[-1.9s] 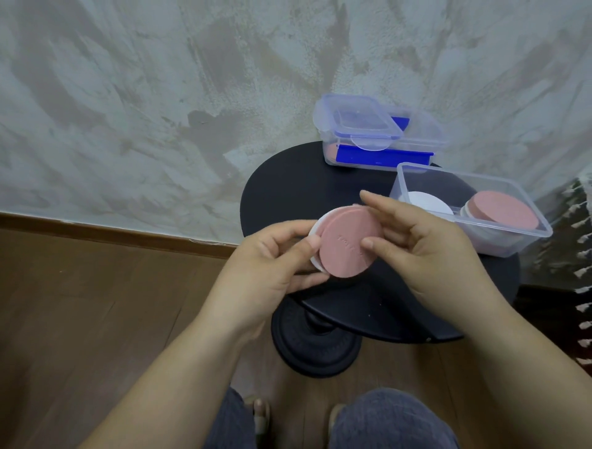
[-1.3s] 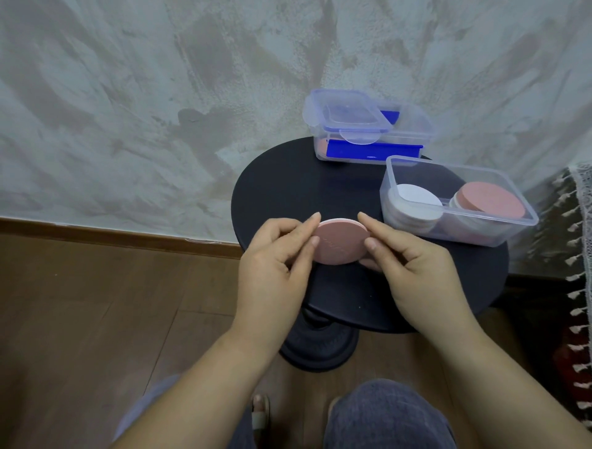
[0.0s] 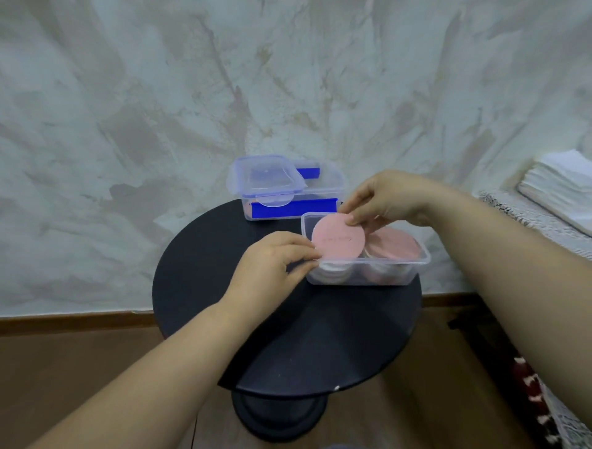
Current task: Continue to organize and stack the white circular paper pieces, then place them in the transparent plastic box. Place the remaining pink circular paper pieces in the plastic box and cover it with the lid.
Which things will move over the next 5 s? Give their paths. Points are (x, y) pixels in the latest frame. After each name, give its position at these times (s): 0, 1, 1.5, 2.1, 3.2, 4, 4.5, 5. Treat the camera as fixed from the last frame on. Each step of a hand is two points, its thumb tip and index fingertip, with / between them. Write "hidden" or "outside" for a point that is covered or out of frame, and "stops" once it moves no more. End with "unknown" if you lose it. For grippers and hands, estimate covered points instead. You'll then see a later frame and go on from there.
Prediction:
pink and white paper disc stack: (338, 238) (331, 251) (327, 248) stops
pink paper disc stack: (255, 207) (255, 207) (255, 207) (255, 207) (255, 207) (255, 207) (261, 203) (274, 173)
clear lid with purple rim: (268, 176) (268, 176) (268, 175) (258, 163) (230, 270) stops
left hand: (315, 263)/(318, 253) (313, 257)/(316, 250) (237, 171)/(230, 161) (241, 182)/(216, 153) (227, 205)/(226, 184) (244, 187)/(239, 175) (245, 188)/(241, 169) (244, 179)/(240, 169)
right hand: (349, 224)/(339, 216) (332, 221)/(321, 223) (287, 164)/(292, 149) (275, 170)/(288, 153) (291, 194)/(285, 175) (298, 199)/(289, 195) (269, 190)/(266, 194) (280, 165)/(279, 163)

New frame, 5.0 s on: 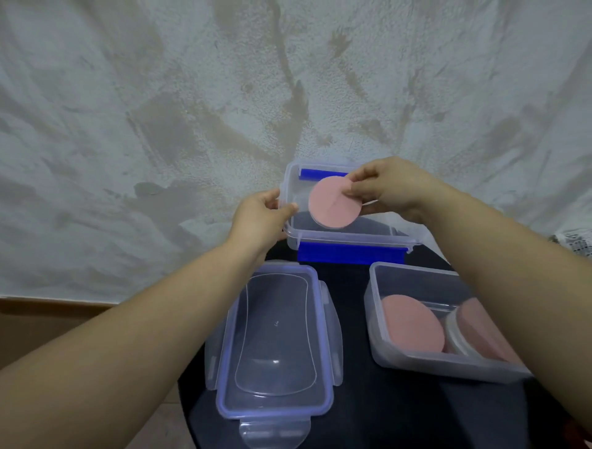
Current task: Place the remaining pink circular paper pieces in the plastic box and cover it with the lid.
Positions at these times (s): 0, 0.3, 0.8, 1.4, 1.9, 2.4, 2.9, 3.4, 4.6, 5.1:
pink paper disc stack: (335, 202) (367, 204) (446, 314) (416, 324) (418, 326) (443, 406) stops
clear lid with purple rim: (275, 336) (275, 336) (275, 336) (275, 336) (275, 336) (274, 335) (264, 362) (284, 323) (448, 337) (436, 337)
left hand: (295, 203)/(289, 187) (296, 197)/(282, 190) (401, 305)/(395, 271) (392, 306)/(412, 289) (390, 305)/(402, 277) (278, 282)/(276, 251) (249, 283)/(234, 255) (220, 241)/(216, 220) (385, 324)/(395, 304) (376, 328)/(351, 276)
right hand: (343, 191)/(342, 188) (379, 193)/(377, 190) (442, 289)/(430, 281) (418, 282)/(397, 279) (427, 289)/(390, 294) (293, 413)/(280, 346) outside/(279, 378) (360, 399)/(356, 330) (506, 308)/(505, 320) (484, 302)/(486, 301)

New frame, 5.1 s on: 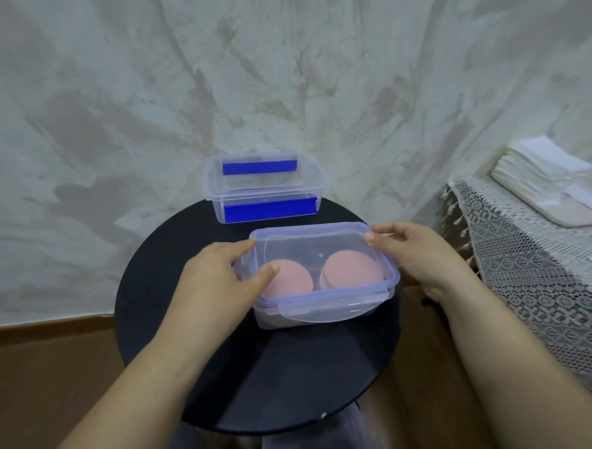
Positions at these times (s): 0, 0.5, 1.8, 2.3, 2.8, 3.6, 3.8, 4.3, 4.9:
clear lid with purple rim: (321, 261) (316, 266) (318, 265) (319, 266) (318, 272) (299, 263) (299, 263) (290, 266) (291, 266)
transparent plastic box: (321, 280) (321, 280) (322, 296) (322, 296) (323, 303) (304, 291) (302, 292) (285, 297) (282, 299)
left hand: (275, 263)/(257, 229) (260, 266)/(250, 237) (293, 270)/(290, 229) (335, 312)/(315, 261) (327, 316)/(327, 270) (298, 301)/(300, 268) (298, 304)/(302, 268) (238, 274)/(233, 248) (238, 270)/(253, 245)
right hand: (363, 233)/(364, 232) (364, 232)/(358, 227) (370, 240)/(367, 235) (371, 257)/(375, 237) (379, 264)/(378, 242) (353, 256)/(350, 243) (354, 254)/(352, 240) (311, 268)/(307, 232) (313, 274)/(304, 235)

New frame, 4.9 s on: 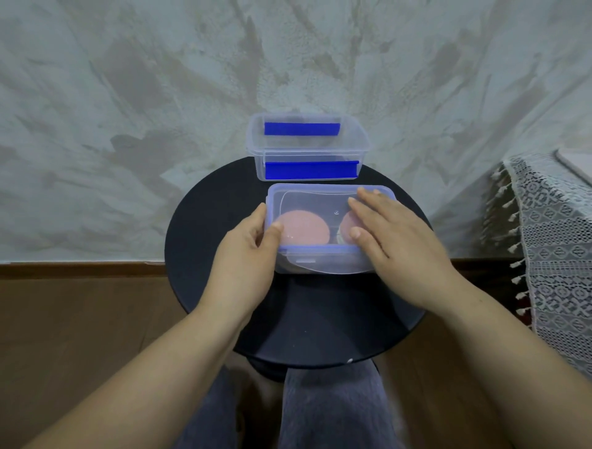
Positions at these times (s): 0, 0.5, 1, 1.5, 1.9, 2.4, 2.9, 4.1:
clear lid with purple rim: (333, 217) (328, 219) (317, 221) (318, 220) (324, 211) (325, 208) (324, 207) (316, 175)
transparent plastic box: (331, 233) (328, 235) (317, 238) (318, 236) (322, 227) (324, 223) (324, 222) (315, 189)
left hand: (279, 219)/(296, 196) (289, 241)/(304, 228) (302, 237)/(302, 199) (302, 235)/(305, 199) (291, 244)/(300, 217) (301, 240)/(304, 217) (305, 240)/(304, 215) (303, 184)/(297, 179)
right hand: (353, 229)/(344, 194) (343, 207)/(343, 202) (341, 200)/(331, 208) (341, 200)/(337, 198) (324, 259)/(314, 201) (321, 253)/(326, 214) (328, 249)/(330, 209) (340, 188)/(347, 173)

